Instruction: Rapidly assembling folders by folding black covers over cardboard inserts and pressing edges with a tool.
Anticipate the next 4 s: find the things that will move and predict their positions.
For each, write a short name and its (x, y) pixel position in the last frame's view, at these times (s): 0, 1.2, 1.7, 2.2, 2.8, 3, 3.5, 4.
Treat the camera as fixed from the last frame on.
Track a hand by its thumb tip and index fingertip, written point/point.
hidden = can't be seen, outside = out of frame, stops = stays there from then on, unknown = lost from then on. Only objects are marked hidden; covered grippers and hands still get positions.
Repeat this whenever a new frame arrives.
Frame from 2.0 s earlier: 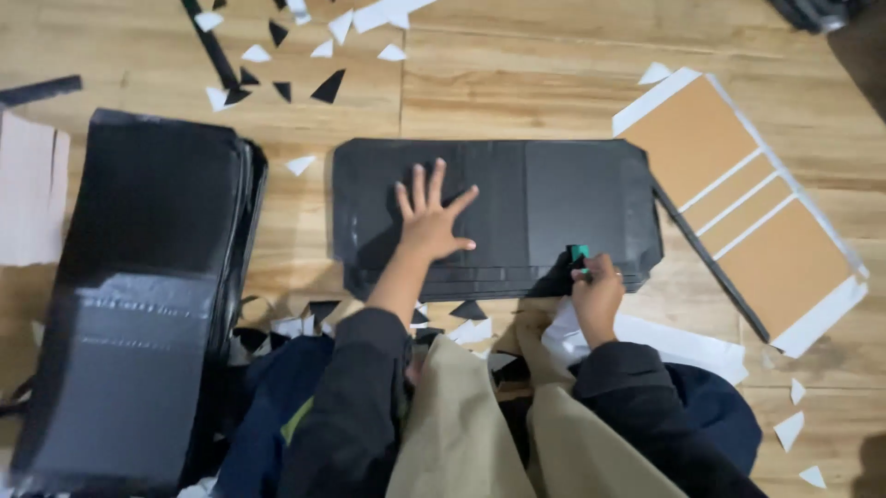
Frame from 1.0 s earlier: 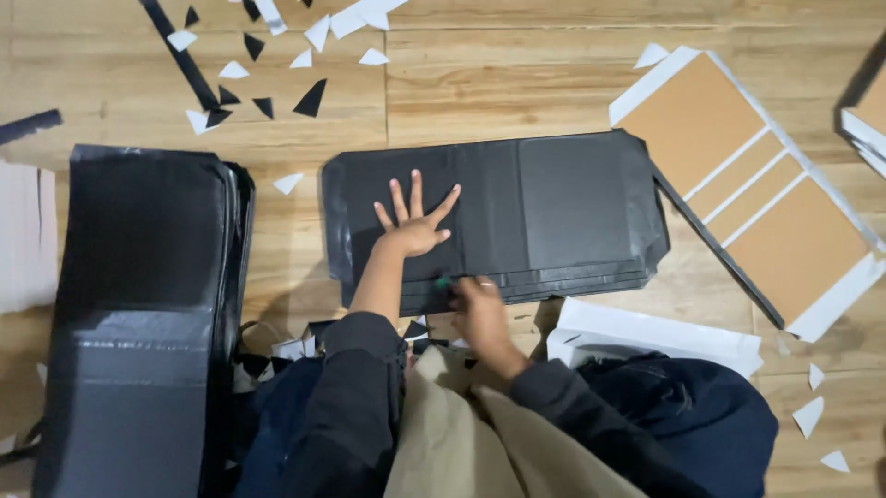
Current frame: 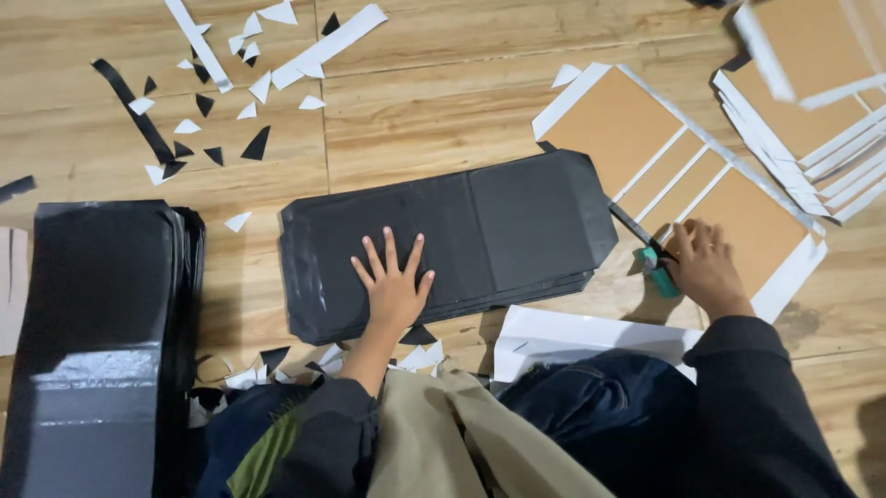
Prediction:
black cover with cardboard insert: (680, 187) (570, 263) (554, 283) (449, 254) (452, 295) (455, 279) (441, 190) (439, 213)
left hand: (433, 272)/(420, 236) (532, 229)/(556, 159) (400, 273)/(404, 245) (316, 261)/(312, 269) (350, 371)/(371, 348) (308, 329)/(363, 298) (320, 201)/(306, 150) (332, 214)/(323, 169)
right hand: (666, 260)/(678, 225) (613, 220)/(587, 204) (498, 276)/(483, 255) (548, 242)/(533, 232) (562, 332)/(514, 320) (591, 288)/(527, 279) (521, 172)/(513, 121) (509, 191)/(491, 134)

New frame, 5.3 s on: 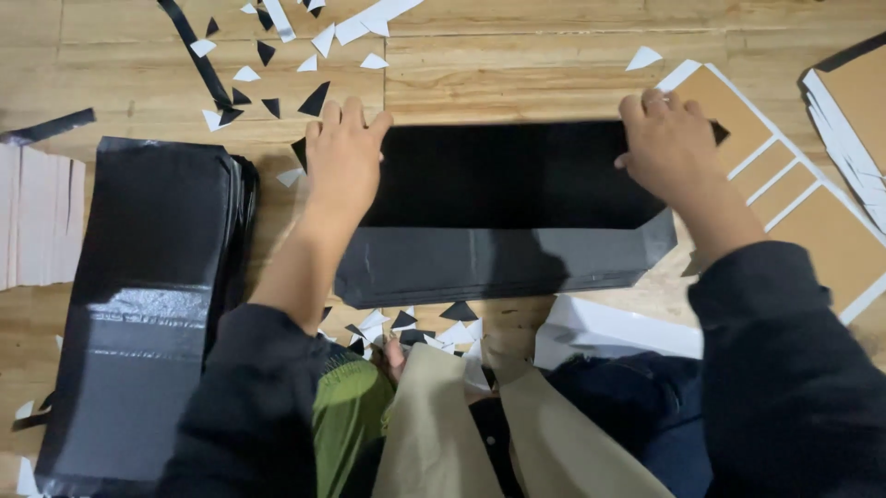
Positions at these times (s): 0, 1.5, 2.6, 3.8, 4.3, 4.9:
teal pressing tool: (715, 273) (715, 273) (577, 235) (624, 254) (374, 285) (533, 260)
black cover with cardboard insert: (505, 174) (499, 210) stops
left hand: (369, 151)/(381, 124) (460, 244)/(457, 207) (471, 277)/(449, 211) (440, 255)/(446, 215) (440, 258)/(458, 207) (441, 262)/(451, 214)
right hand: (622, 162)/(636, 112) (596, 202)/(625, 185) (579, 254)/(588, 233) (620, 265)/(632, 257) (403, 307)/(405, 288) (534, 272)/(543, 260)

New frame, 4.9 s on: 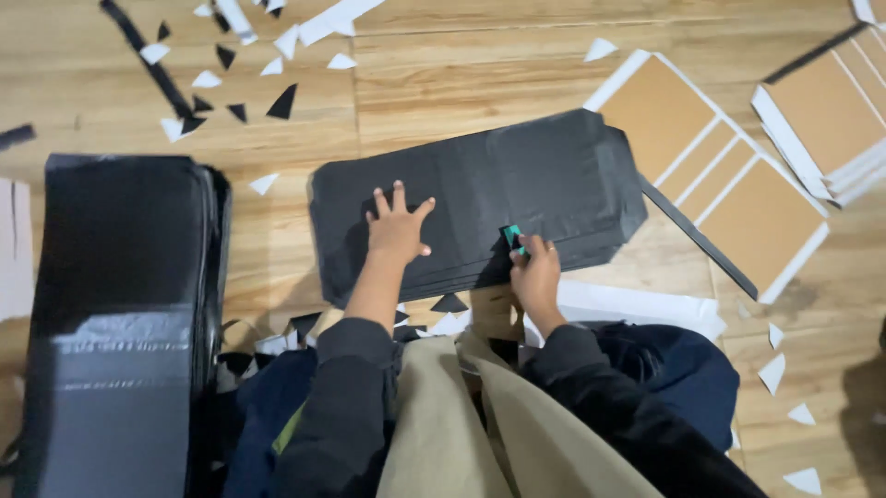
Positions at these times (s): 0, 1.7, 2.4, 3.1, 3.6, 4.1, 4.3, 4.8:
teal pressing tool: (515, 241) (640, 254) (640, 254) (640, 254) (640, 254) (640, 254) (640, 254) hidden
black cover with cardboard insert: hidden (695, 157) (801, 100) (468, 253) (486, 267) (482, 177) (476, 165) (469, 160)
left hand: (424, 252)/(430, 204) (466, 276)/(464, 228) (520, 281)/(484, 212) (415, 327)/(448, 299) (429, 349)/(443, 307) (388, 195)/(386, 151) (377, 172)/(375, 120) (371, 171)/(371, 109)
right hand: (513, 255)/(520, 243) (782, 280)/(773, 263) outside (571, 283)/(591, 232) (569, 301)/(534, 289) (559, 164)/(552, 124) (549, 152)/(564, 102) (538, 146)/(544, 91)

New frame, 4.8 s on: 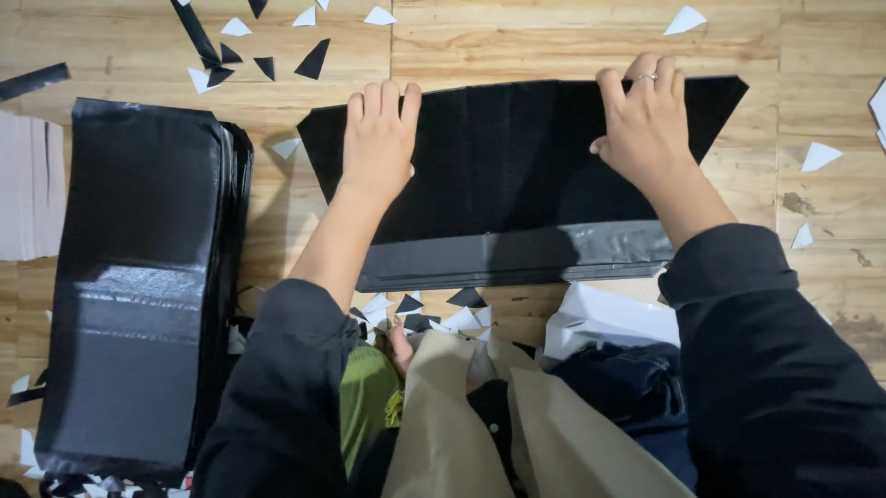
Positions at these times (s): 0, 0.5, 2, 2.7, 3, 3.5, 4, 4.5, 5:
teal pressing tool: hidden hidden (690, 232) (603, 240) (665, 238) (519, 246) (568, 236) (557, 235) (546, 234)
black cover with cardboard insert: (515, 156) (505, 176) (507, 197) (504, 197) (506, 199) (493, 200) (502, 197) stops
left hand: (403, 157)/(409, 89) (406, 161)/(423, 100) (503, 257)/(483, 201) (496, 258)/(482, 201) (472, 262)/(477, 207) (450, 230)/(451, 185) (449, 230)/(452, 185) (449, 211)/(455, 185) (469, 235)/(458, 187)
right hand: (598, 146)/(616, 83) (583, 161)/(587, 100) (668, 253)/(706, 222) (596, 257)/(608, 245) (650, 251)/(666, 243) (516, 264)/(525, 257) (565, 255)/(578, 246) (397, 298)/(396, 279) (551, 271)/(559, 246)

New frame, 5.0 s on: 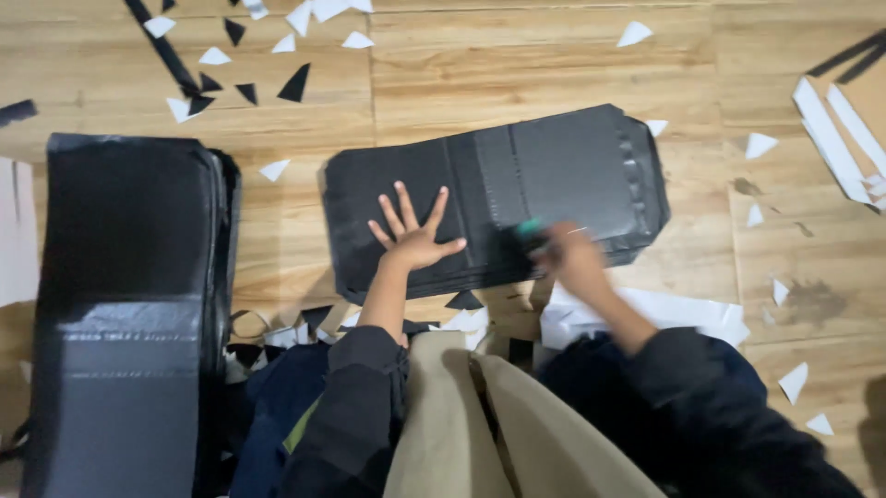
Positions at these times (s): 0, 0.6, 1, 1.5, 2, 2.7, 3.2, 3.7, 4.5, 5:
teal pressing tool: (532, 232) (621, 238) (688, 242) stops
stack of black folder covers: (494, 206) (494, 206) (494, 209) (496, 203) (497, 202) (504, 212) (506, 212) (518, 251) (537, 263) (532, 271)
left hand: (460, 239)/(445, 195) (464, 259)/(440, 195) (466, 256)/(442, 193) (448, 239)/(429, 190) (354, 242)/(330, 243) (374, 253)/(343, 256) (365, 279)/(338, 260) (345, 284)/(324, 285) (480, 285)/(464, 225) (520, 278)/(510, 227)
right hand: (539, 267)/(543, 244) (645, 225)/(673, 206) (625, 225)/(656, 207) (631, 207)/(650, 202) (626, 209)/(643, 205) (626, 226)/(628, 218) (626, 240)/(631, 212) (641, 272)/(644, 247) (681, 260)/(714, 223) (611, 278)/(681, 237)

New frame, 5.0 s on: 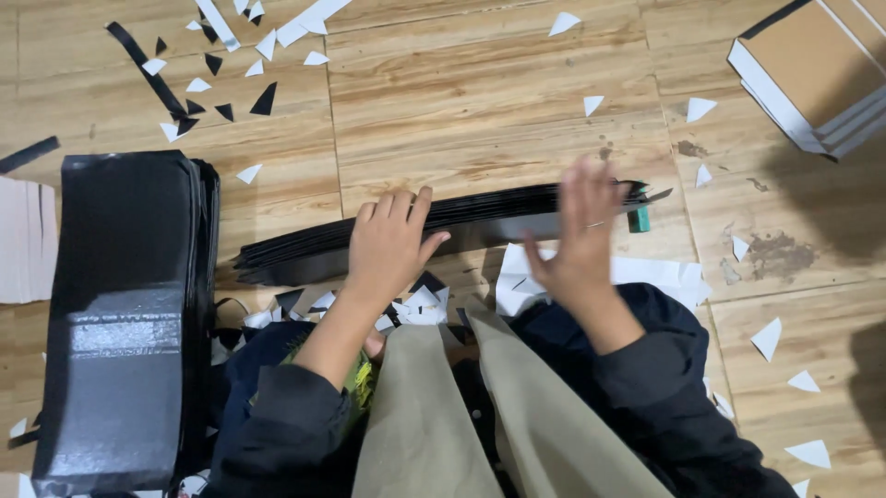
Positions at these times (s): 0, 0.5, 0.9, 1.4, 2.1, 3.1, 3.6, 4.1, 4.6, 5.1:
left hand: (446, 236)/(427, 188) (445, 236)/(428, 189) (442, 237)/(427, 189) (443, 238)/(427, 189) (442, 238)/(427, 190) (481, 241)/(475, 223) (476, 222)/(465, 222) (475, 209)/(464, 209) (496, 234)/(476, 184) (458, 244)/(448, 208)
right hand: (529, 228)/(565, 172) (575, 218)/(583, 193) (570, 217)/(581, 194) (543, 223)/(538, 210) (520, 222)/(520, 205) (527, 215)/(529, 214) (530, 214)/(541, 213) (523, 201)/(536, 202) (510, 216)/(533, 196) (521, 225)/(531, 191)

